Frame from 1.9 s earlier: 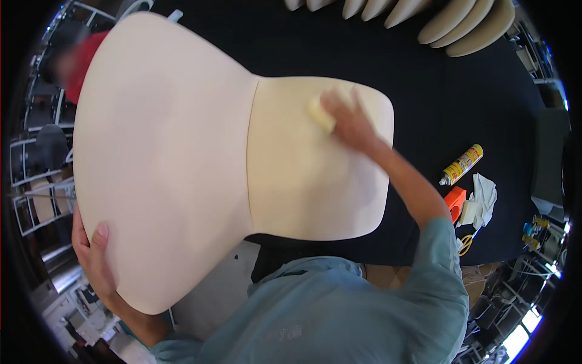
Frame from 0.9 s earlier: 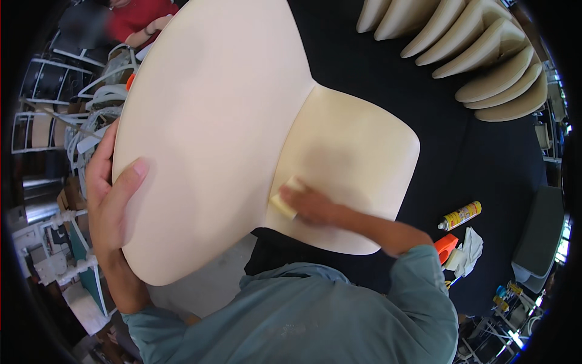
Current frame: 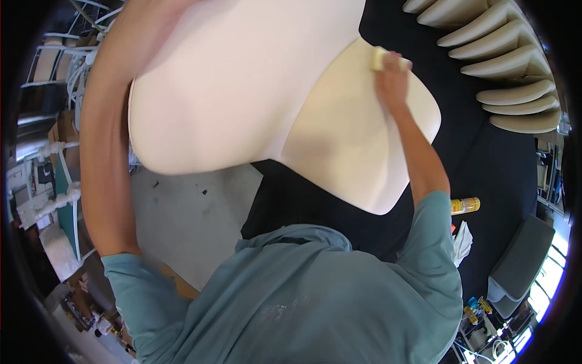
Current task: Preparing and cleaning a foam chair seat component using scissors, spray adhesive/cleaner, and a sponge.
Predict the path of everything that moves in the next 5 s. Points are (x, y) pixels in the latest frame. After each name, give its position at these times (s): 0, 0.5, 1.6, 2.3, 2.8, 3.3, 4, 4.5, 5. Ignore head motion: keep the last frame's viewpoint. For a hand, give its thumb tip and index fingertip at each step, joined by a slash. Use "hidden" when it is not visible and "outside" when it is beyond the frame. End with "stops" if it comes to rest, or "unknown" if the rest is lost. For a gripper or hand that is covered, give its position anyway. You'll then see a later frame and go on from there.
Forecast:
beige padded chair seat: (302, 94) (298, 108) (330, 86) (323, 94) (326, 104) (317, 112) (317, 111) (326, 102) (336, 77)
pale yellow sponge: (385, 61) (394, 150) (428, 95) (368, 161) (357, 189) (335, 185) (334, 179) (304, 179) (325, 77)
left hand: outside outside outside outside outside outside outside outside (152, 14)/outside
right hand: (381, 70)/(384, 54) (392, 163)/(395, 139) (426, 102)/(433, 93) (355, 169)/(367, 154) (338, 191)/(358, 181) (317, 179)/(341, 181) (322, 190)/(335, 173) (299, 195)/(301, 173) (326, 91)/(321, 74)

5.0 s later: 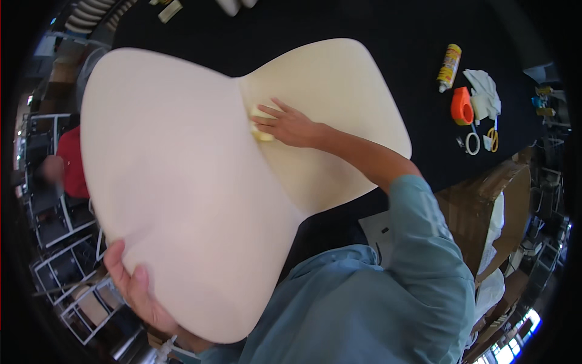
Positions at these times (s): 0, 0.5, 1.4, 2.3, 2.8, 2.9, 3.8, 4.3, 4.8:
beige padded chair seat: (258, 151) (263, 143) (258, 141) (263, 142) (275, 153) (270, 164) (250, 203) (238, 164) (258, 169)
pale yellow sponge: (264, 124) (358, 50) (276, 108) (342, 126) (403, 133) (399, 152) (294, 161) (250, 88) (299, 174)
left hand: (135, 274)/(116, 235) (131, 269)/(115, 233) (148, 270)/(130, 237) (130, 278)/(115, 245) (119, 248)/(107, 212) (115, 251)/(101, 212) (141, 244)/(127, 206) (142, 269)/(127, 235) (128, 256)/(116, 220)
right hand: (276, 131)/(258, 125) (364, 63)/(358, 49) (285, 116)/(273, 107) (351, 135)/(340, 124) (409, 146)/(405, 126) (401, 167)/(398, 147) (304, 169)/(287, 163) (266, 91)/(249, 79) (321, 167)/(302, 157)

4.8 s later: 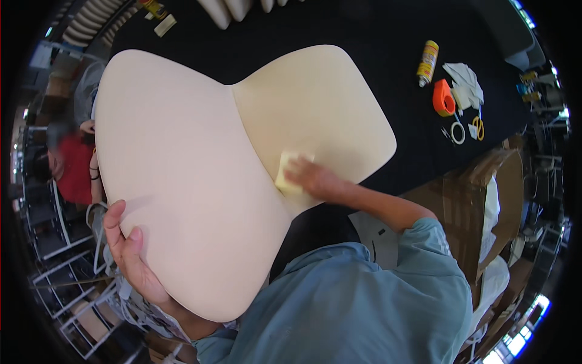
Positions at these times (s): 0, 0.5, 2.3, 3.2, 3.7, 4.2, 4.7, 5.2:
beige padded chair seat: (255, 153) (256, 149) (248, 143) (252, 140) (252, 129) (248, 122) (236, 132) (265, 129)
pale yellow sponge: (293, 173) (326, 169) (310, 111) (345, 101) (225, 200) (396, 152) (418, 141) (418, 141)
left hand: (130, 234)/(121, 200) (132, 203)/(125, 173) (257, 249)/(250, 240) (262, 244)/(257, 236) (246, 233)/(240, 225) (241, 239)/(239, 230) (247, 251)/(253, 247) (294, 269)/(293, 268)
right hand: (313, 166)/(295, 157) (335, 184)/(324, 167) (315, 123)/(306, 111) (349, 103)/(345, 98) (242, 202)/(230, 195) (402, 152)/(405, 146) (424, 139)/(438, 129) (412, 79)/(404, 62)

